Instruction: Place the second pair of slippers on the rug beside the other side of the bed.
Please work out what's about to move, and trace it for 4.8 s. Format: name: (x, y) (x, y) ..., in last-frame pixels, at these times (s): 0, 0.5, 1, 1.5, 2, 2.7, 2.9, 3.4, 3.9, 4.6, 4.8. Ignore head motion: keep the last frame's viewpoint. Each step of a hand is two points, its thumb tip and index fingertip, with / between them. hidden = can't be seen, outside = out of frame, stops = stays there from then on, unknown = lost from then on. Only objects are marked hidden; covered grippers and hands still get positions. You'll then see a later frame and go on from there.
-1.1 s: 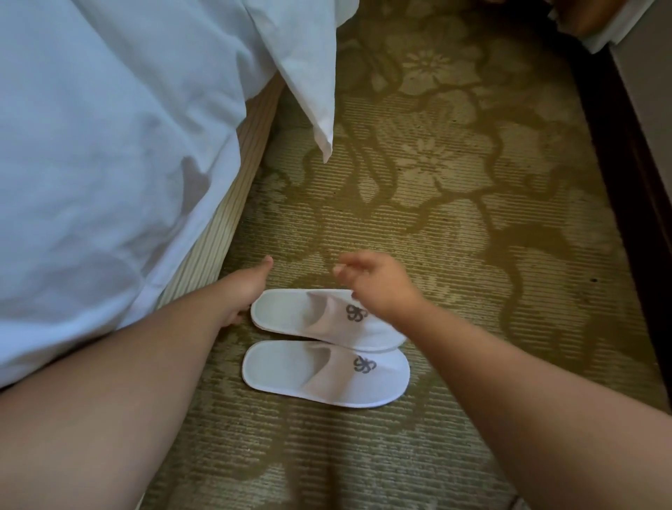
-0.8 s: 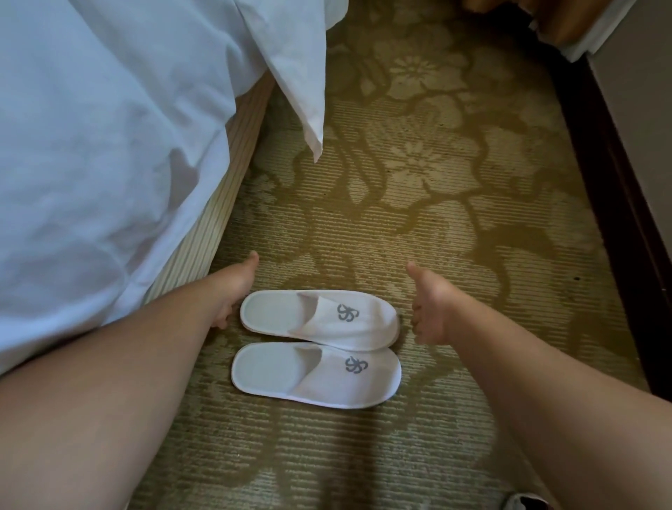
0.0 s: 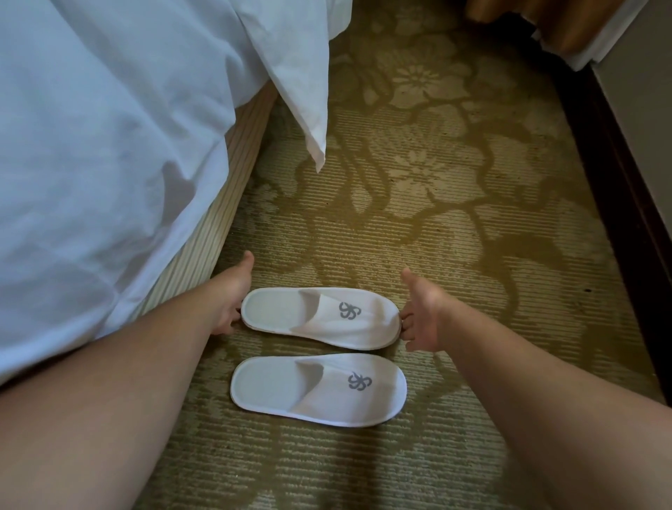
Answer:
white slipper with gray logo: (319, 388) (319, 388) (319, 388) (319, 388) (319, 388) (319, 388) (317, 389) (313, 375) (311, 368) stops
left hand: (253, 251)/(242, 280) (252, 251)/(245, 277) (253, 247)/(246, 276) (251, 249)/(242, 275) (249, 251)/(242, 273) (257, 308)/(230, 348) (260, 307)/(233, 346) (257, 285)/(235, 314) (250, 275)/(231, 308) stops
right hand: (399, 269)/(404, 310) (392, 270)/(398, 304) (390, 268)/(397, 300) (389, 268)/(395, 303) (394, 269)/(397, 305) (398, 312)/(413, 349) (392, 325)/(408, 365) (387, 326)/(404, 366) (386, 324)/(399, 367) (392, 316)/(401, 360) (391, 314)/(400, 360)

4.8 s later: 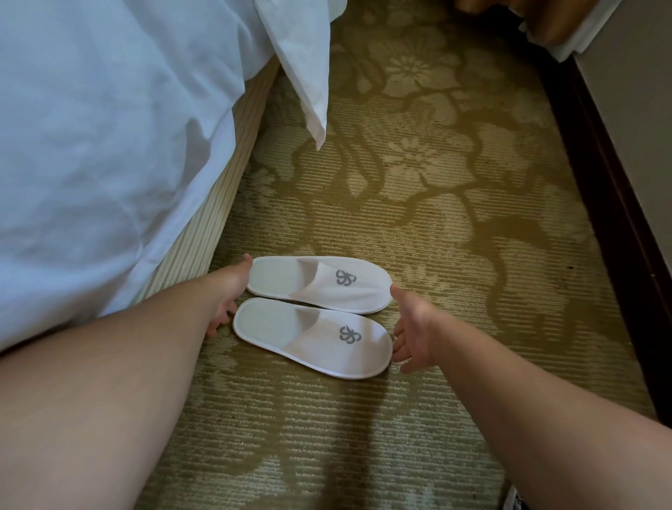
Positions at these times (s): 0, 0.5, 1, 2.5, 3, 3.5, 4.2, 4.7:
left hand: (255, 252)/(236, 284) (254, 255)/(235, 285) (254, 254)/(236, 287) (252, 256)/(237, 285) (252, 232)/(237, 259) (249, 227)/(238, 252) (255, 229)/(243, 254) (255, 230)/(243, 254)
right hand: (388, 288)/(396, 334) (385, 283)/(394, 321) (385, 284)/(394, 328) (386, 284)/(392, 317) (387, 253)/(397, 291) (388, 234)/(398, 273) (384, 239)/(387, 276) (385, 236)/(392, 275)

